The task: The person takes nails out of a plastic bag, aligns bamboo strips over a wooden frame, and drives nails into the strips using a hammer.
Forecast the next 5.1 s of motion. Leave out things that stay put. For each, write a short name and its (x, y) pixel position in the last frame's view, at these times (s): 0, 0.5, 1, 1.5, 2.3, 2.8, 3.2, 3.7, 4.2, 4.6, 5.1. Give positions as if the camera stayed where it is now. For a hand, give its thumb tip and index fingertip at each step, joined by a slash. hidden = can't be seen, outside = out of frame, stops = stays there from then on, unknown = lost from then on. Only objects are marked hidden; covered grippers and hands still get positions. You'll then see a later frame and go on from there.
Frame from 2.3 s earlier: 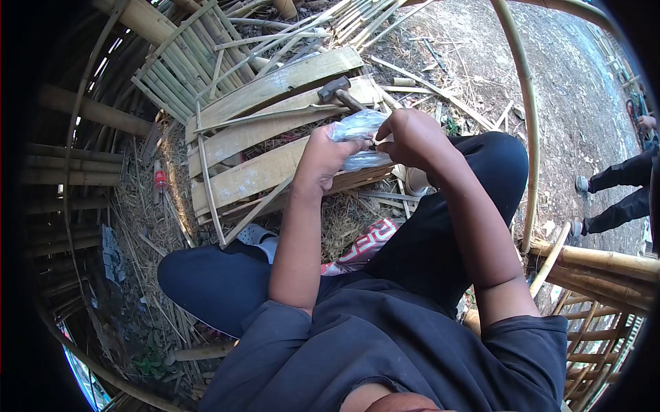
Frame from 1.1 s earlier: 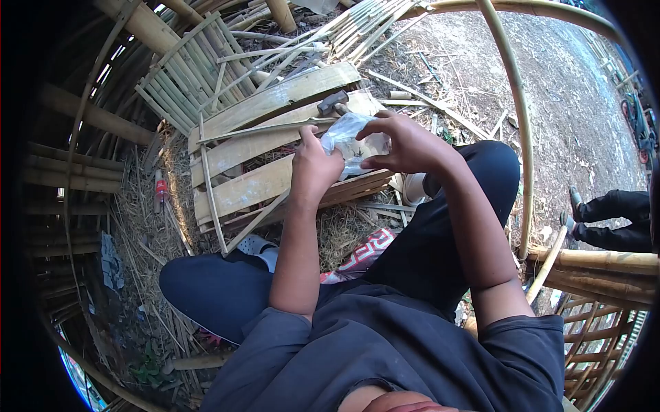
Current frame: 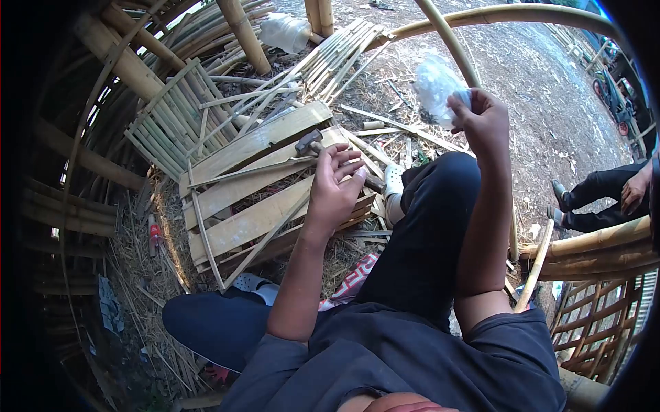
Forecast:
clear plastic bag of nails: (440, 89) (589, 141) (593, 143) hidden hidden hidden hidden hidden hidden hidden hidden
wooden-handled hammer: (326, 153) (326, 153) (326, 153) (326, 153) (352, 102) (356, 134) (358, 135) (356, 127) (362, 135) (366, 141) (372, 137)
left hand: (362, 172)/(346, 146) (315, 157)/(298, 136) (312, 163)/(297, 146) (317, 167)/(309, 153) (337, 165)/(327, 143) (337, 167)/(328, 150) (339, 158)/(329, 154) (323, 154)/(310, 137) (324, 154)/(312, 143) stops
right hand: (450, 97)/(452, 100) (589, 146)/(588, 156) (594, 150)/(593, 156) (389, 108)/(396, 107) (358, 131)/(369, 140) (370, 159)/(387, 171) (374, 157)/(393, 173) (369, 153)/(390, 171) (372, 153)/(392, 173) (375, 157)/(398, 180) (381, 154)/(400, 175)

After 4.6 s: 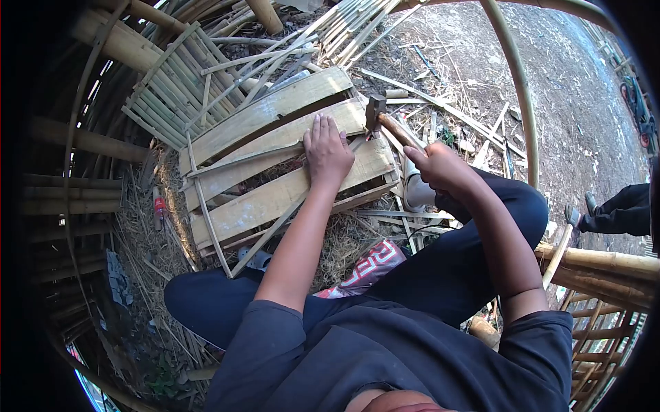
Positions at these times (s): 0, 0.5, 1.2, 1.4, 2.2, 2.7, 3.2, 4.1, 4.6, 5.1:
wooden-handled hammer: (395, 128) (403, 124) (395, 132) (395, 131) (388, 95) (374, 108) (372, 120) (380, 123) (391, 111) (387, 111)
left hand: (340, 131)/(327, 117) (342, 132)/(328, 118) (351, 138)/(341, 118) (354, 146)/(348, 124) (337, 131)/(328, 114) (337, 134)/(326, 117) (334, 134)/(327, 118) (326, 134)/(329, 128) (342, 124)/(332, 125) (349, 123)/(333, 134)
right hand: (404, 147)/(428, 177) (411, 143)/(431, 172) (404, 154)/(418, 176) (402, 151)/(418, 174) (402, 118)/(417, 149) (386, 134)/(411, 153) (383, 139)/(414, 156) (396, 139)/(419, 162) (405, 130)/(426, 156) (404, 131)/(425, 158)

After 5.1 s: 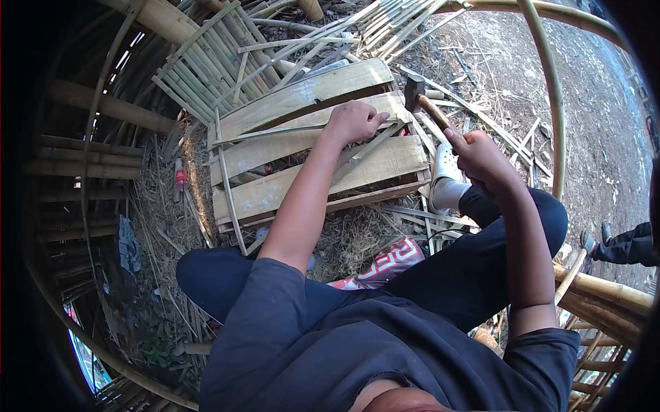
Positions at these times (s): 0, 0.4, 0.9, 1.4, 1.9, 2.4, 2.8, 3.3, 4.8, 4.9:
wooden-handled hammer: (431, 109) (436, 110) (436, 112) (432, 86) (426, 99) (428, 129) (426, 129) (431, 125) (390, 89) (394, 87)
triangular bamboo strip frame: (294, 129) (295, 144) (317, 140) (308, 143) (308, 144) (308, 144) (308, 144) (299, 149) (295, 133) (299, 128)
left hand: (389, 117)/(371, 125) (393, 123)/(377, 128) (319, 89)/(321, 91) (318, 113)/(310, 97) unknown
right hand: (445, 131)/(462, 161) (449, 131)/(463, 159) (449, 134)/(464, 162) (448, 112)/(459, 144) (438, 134)/(456, 160) (436, 148)/(455, 173) (435, 151)/(454, 173) (440, 145)/(457, 177) (396, 97)/(399, 126) (400, 96)/(408, 125)

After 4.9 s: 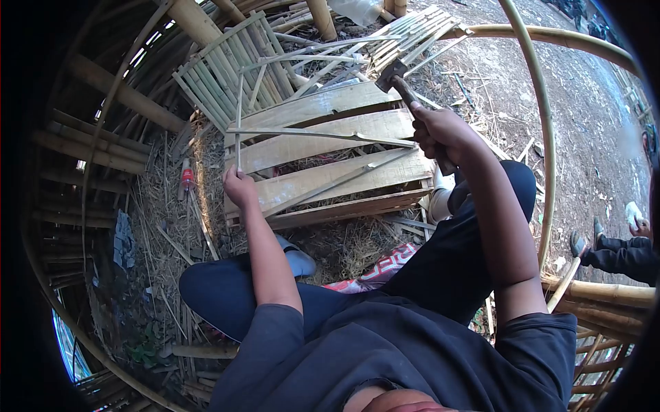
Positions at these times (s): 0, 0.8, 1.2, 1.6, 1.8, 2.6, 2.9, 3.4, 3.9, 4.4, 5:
clear plastic bag of nails: hidden hidden hidden hidden hidden (649, 251) (649, 251) (649, 251) (619, 183) (376, 225) (357, 251)
wooden-handled hammer: (407, 96) (421, 96) (422, 97) (424, 99) (424, 100) (409, 113) (396, 138) (402, 148) stops
triangular bamboo strip frame: (315, 133) (317, 132) (316, 127) (324, 121) (327, 118) (338, 118) (333, 120) (333, 120) (333, 122) (324, 122) (318, 123)
left hand: (239, 171)/(237, 166) (239, 169)/(231, 167) (238, 167)/(234, 163) (244, 148)/(241, 145) (275, 116)/(272, 110) (395, 146)/(374, 98) (388, 151)/(400, 126) stops
right hand: (412, 103)/(418, 127) (426, 110)/(433, 133) (428, 111)/(435, 134) (429, 112)/(433, 136) (427, 112)/(432, 137) (413, 137)/(423, 152) (405, 150)/(419, 144) (642, 253)/(627, 265) (607, 186)/(608, 179) (389, 227)/(384, 218) (358, 245)/(358, 249)

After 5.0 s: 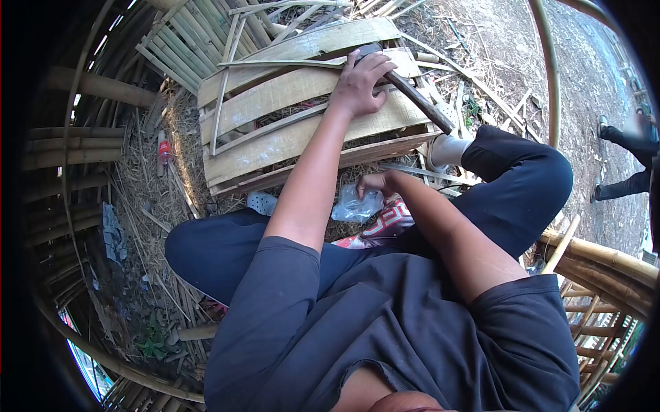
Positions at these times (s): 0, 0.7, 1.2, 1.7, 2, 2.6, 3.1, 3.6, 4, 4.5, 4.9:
clear plastic bag of nails: (356, 204) (353, 188) (356, 180) (362, 184) stops
wooden-handled hammer: (403, 89) (405, 89) (403, 85) (391, 68) (424, 30) (468, 8) (470, 13) (450, 9) (429, 15) (427, 29) (430, 25)
triangular bamboo strip frame: (304, 63) (309, 60) (309, 61) (305, 61) (308, 61) (315, 56) (304, 45) (303, 46) (298, 49) (298, 57) (297, 59)
left hand: (385, 90)/(395, 66) (386, 92)/(397, 68) (380, 78)/(392, 57) (378, 75)/(374, 56) (387, 88)/(377, 87) (383, 88)/(370, 89) (368, 62)/(354, 62) (370, 56)/(360, 35) (372, 63)/(360, 36) (375, 64)/(364, 47) (374, 63)/(365, 47)
right hand: (356, 198)/(356, 201) (359, 174)/(373, 174) (366, 202)/(369, 193) (411, 92)/(425, 96) (450, 45)/(458, 71) (486, 29)/(483, 43) (480, 31)/(485, 54) (453, 41)/(463, 49) (433, 46)/(438, 57) (433, 55)/(444, 77) (440, 53)/(453, 83)

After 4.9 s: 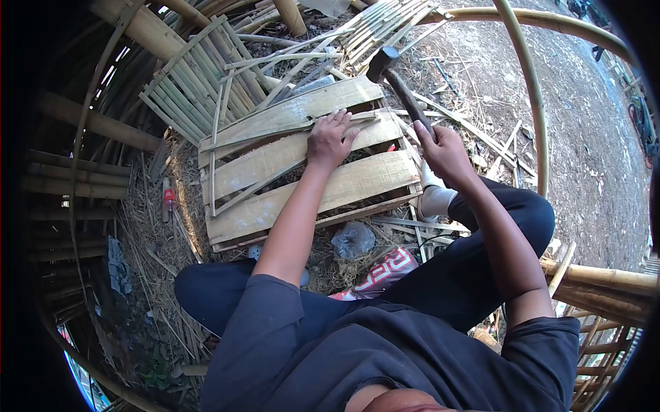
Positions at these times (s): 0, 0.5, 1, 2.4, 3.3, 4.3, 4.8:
wooden-handled hammer: (404, 93) (411, 79) (424, 62) (389, 94) (396, 115) (403, 107) (398, 116)
left hand: (356, 130)/(348, 114) (357, 130)/(350, 116) (354, 131)/(350, 117) (341, 123)/(346, 119) (341, 124)/(342, 119) (357, 129)/(351, 115) (352, 125)/(346, 125)
right hand: (414, 122)/(429, 150) (423, 114)/(434, 142) (433, 94)/(441, 130) (400, 102)/(425, 129) (408, 119)/(427, 140) (410, 126)/(427, 154) (404, 142)/(414, 154)

